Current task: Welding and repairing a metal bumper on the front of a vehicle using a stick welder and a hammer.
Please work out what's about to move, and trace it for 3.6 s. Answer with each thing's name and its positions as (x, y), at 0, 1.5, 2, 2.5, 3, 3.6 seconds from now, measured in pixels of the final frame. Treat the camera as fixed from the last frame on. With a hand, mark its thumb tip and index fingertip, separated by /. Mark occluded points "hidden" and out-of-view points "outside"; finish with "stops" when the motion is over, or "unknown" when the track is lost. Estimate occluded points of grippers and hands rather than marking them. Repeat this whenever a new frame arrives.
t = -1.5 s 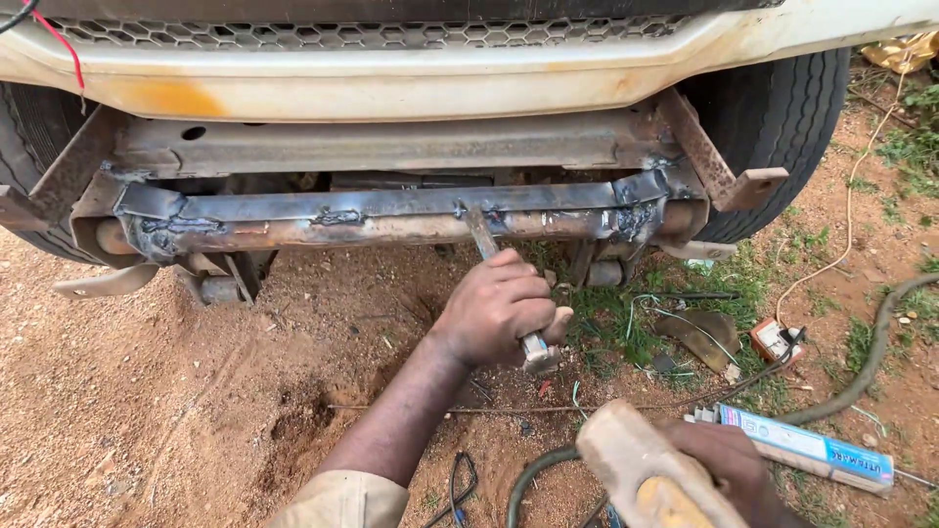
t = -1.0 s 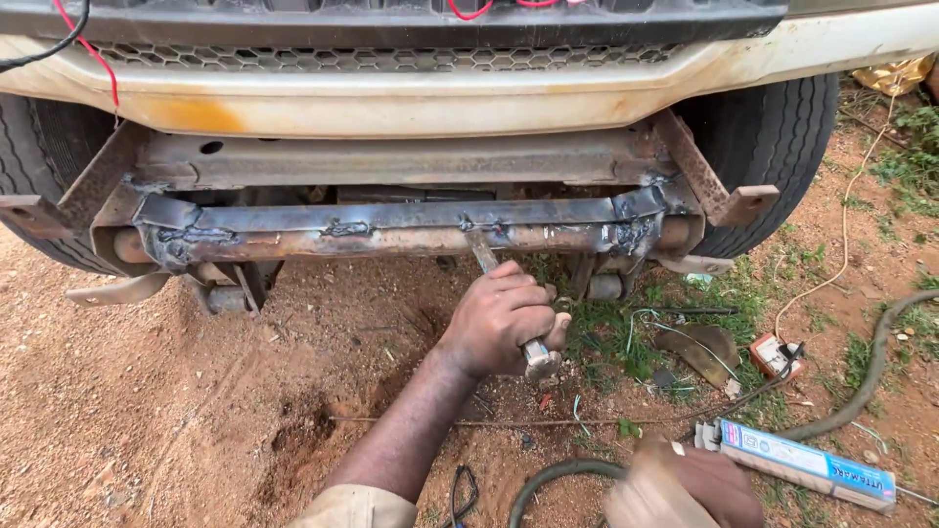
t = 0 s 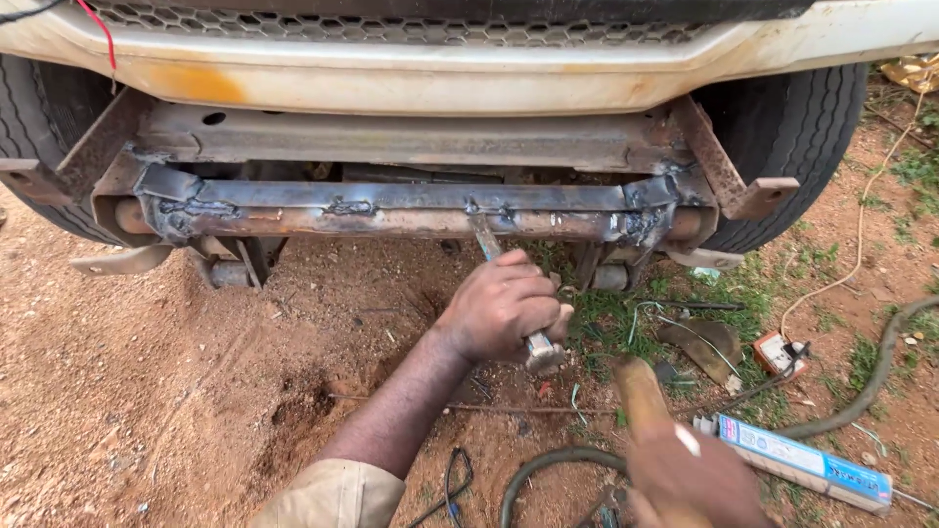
blue steel chisel: (511, 290) (501, 289) (507, 294) (502, 295) (518, 294) (380, 431)
hammer with wooden handle: (657, 447) (687, 472) (678, 462) (615, 487) (600, 453) (528, 493)
left hand: (568, 318)/(539, 325) (559, 318)/(538, 326) (568, 330)/(543, 337) (551, 338)/(538, 336) (577, 330)/(551, 332) (419, 445)/(411, 441)
right hand: (632, 482)/(632, 461) (632, 500)/(653, 485) (645, 499)/(662, 480) (610, 478)/(624, 446) (605, 469)/(612, 437) outside/(546, 519)

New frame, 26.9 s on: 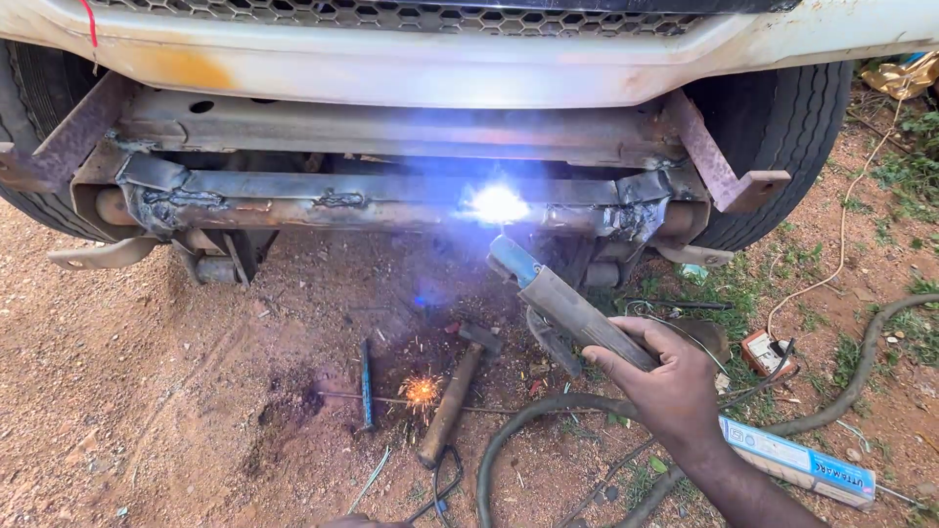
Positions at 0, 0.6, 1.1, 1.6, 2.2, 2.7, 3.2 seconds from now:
hammer with wooden handle: (456, 390) (456, 390) (456, 390) (456, 390) (456, 390) (456, 390) (428, 364)
welding electrode holder: (575, 312) (581, 307) (613, 504) (595, 512) (557, 524) outside outside
right hand: (590, 357)/(607, 326) (594, 354)/(610, 323) outside/(638, 525) outside outside outside outside

